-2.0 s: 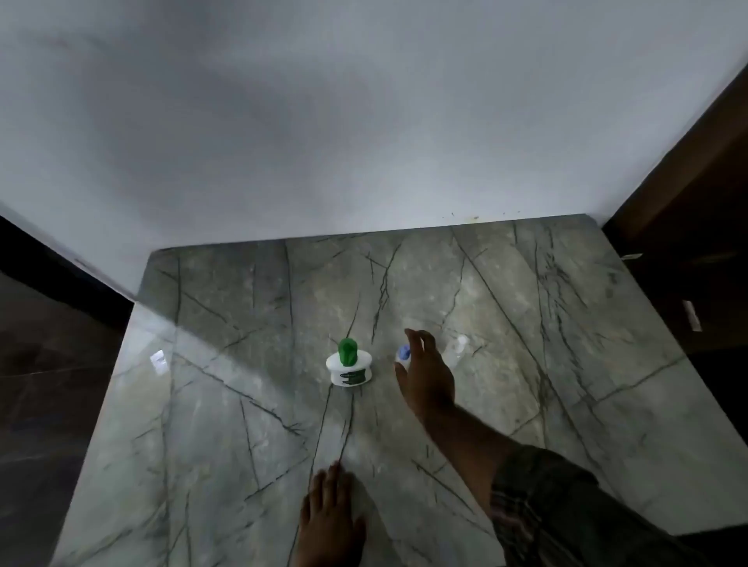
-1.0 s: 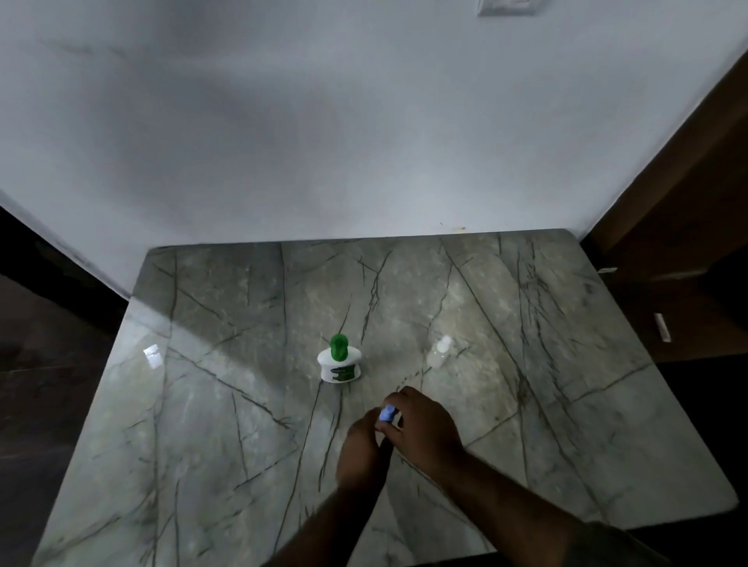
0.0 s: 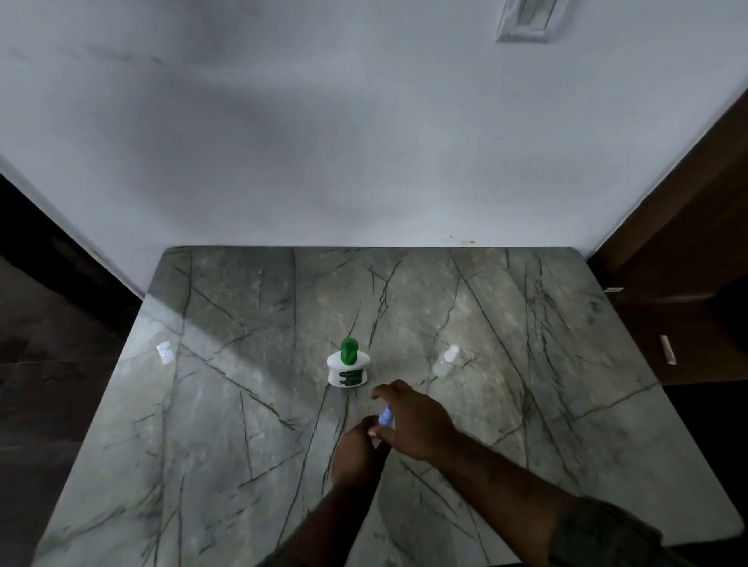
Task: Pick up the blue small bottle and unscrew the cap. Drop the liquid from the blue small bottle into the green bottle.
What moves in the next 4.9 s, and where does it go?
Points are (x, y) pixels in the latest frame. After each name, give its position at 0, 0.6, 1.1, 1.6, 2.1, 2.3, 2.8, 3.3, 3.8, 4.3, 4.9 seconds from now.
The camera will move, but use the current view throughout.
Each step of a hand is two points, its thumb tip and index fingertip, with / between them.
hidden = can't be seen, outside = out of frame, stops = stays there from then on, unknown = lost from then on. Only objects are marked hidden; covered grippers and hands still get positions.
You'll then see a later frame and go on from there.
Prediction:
small clear bottle (blue-capped): (379, 436) (380, 434) (365, 432) (358, 447) (350, 417) (348, 392) (345, 380) stops
blue spray cap with tube: (386, 417) (388, 414) (446, 366) (420, 386) (435, 381) (435, 381) hidden hidden hidden hidden hidden
left hand: (393, 438)/(385, 420) (397, 436)/(386, 421) (380, 437)/(367, 422) (374, 448)/(359, 429) (366, 418)/(349, 406) (366, 394)/(351, 389) (361, 377)/(350, 373) (360, 379)/(356, 387) (359, 380)/(355, 388) (359, 378)/(354, 381) (360, 380)/(357, 381)
right hand: (373, 425)/(376, 400) (378, 416)/(384, 412) (438, 365)/(442, 369) (420, 383)/(422, 395) (372, 354)/(374, 346) (345, 347)/(348, 334) (344, 351)/(345, 340) stops

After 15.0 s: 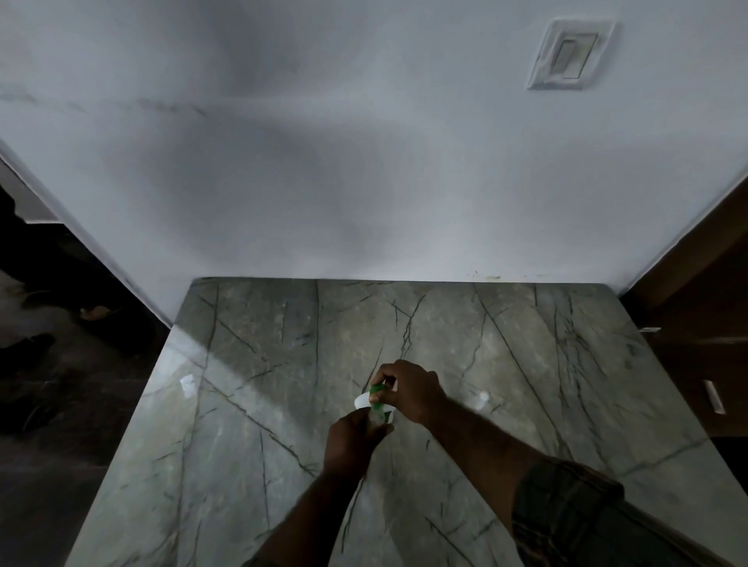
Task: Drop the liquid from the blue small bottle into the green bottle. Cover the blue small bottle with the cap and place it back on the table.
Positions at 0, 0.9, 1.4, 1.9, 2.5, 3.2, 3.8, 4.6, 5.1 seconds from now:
left hand: (390, 422)/(383, 417) (390, 422)/(383, 416) (391, 421)/(384, 418) (392, 419)/(383, 416) (392, 423)/(384, 415) (392, 420)/(384, 412) (391, 422)/(383, 409) (389, 429)/(378, 421) (389, 437)/(379, 431)
right hand: (367, 397)/(377, 383) (368, 396)/(378, 384) (368, 396)/(377, 383) (368, 393)/(378, 381) (370, 396)/(379, 384) (370, 395)/(378, 381) (376, 380)/(377, 371) (470, 449)/(487, 431) (466, 439)/(472, 444)

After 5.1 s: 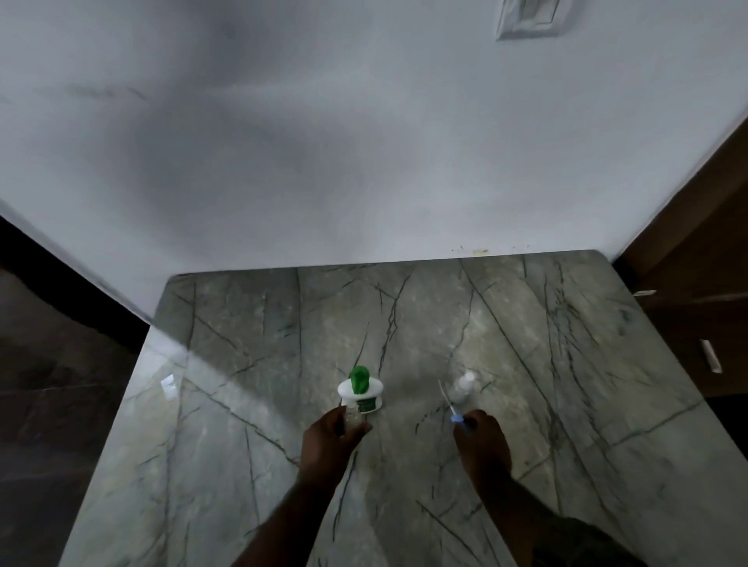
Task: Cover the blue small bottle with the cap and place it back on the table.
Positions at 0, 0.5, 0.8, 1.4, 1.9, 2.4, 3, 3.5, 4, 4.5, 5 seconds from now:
small clear bottle (blue-capped): (353, 419) (359, 423) (362, 426) (366, 427) (370, 435) (372, 439) (374, 436) (373, 432) (377, 430) (382, 425) (410, 397)
blue spray cap with tube: (457, 417) (451, 421) (424, 386) (394, 381) (374, 420) (376, 423) (377, 420) (379, 410) (383, 409) (393, 399) (415, 379)
left hand: (371, 426)/(361, 421) (379, 433)/(366, 418) (384, 436)/(372, 420) (387, 433)/(372, 414) (391, 440)/(379, 425) (393, 443)/(383, 436) (396, 440)/(384, 432) (397, 433)/(388, 423) (399, 439)/(392, 422) (404, 429)/(390, 407) (359, 467)/(347, 436)
right hand: (454, 420)/(460, 425) (447, 428)/(445, 413) (422, 390)/(412, 388) (386, 385)/(386, 388) (377, 423)/(365, 416) (375, 431)/(371, 419) (367, 434)/(363, 406) (368, 419)/(374, 398) (374, 416)/(382, 407) (383, 411)/(392, 404) (412, 387)/(419, 387)

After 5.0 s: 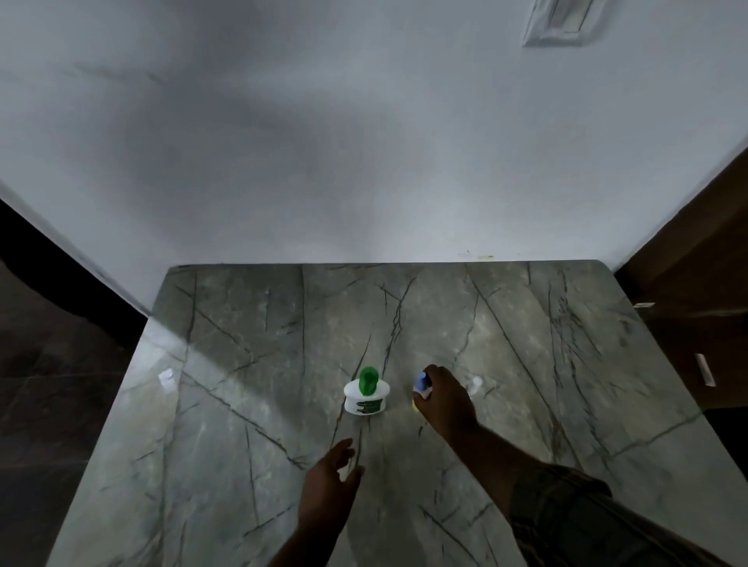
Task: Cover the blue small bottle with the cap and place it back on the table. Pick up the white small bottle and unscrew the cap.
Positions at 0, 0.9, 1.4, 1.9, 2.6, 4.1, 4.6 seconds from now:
small clear bottle (white-capped): (470, 389) (470, 389) (470, 389) (467, 400) (429, 456) (387, 481) (362, 487)
white spray cap with tube: (477, 382) (477, 382) (477, 382) (472, 388) (438, 429) (475, 422) (422, 419)
left hand: (364, 470)/(352, 438) (374, 471)/(362, 440) (389, 483)/(377, 450) (405, 474)/(392, 442) (445, 466)/(437, 447) (411, 491)/(385, 473) (385, 501)/(369, 485)
right hand: (419, 390)/(426, 390) (428, 393)/(436, 363) (473, 390)/(473, 373) (469, 393)/(469, 384) (424, 440)/(438, 438) (469, 428)/(478, 423) (418, 414)/(426, 422)

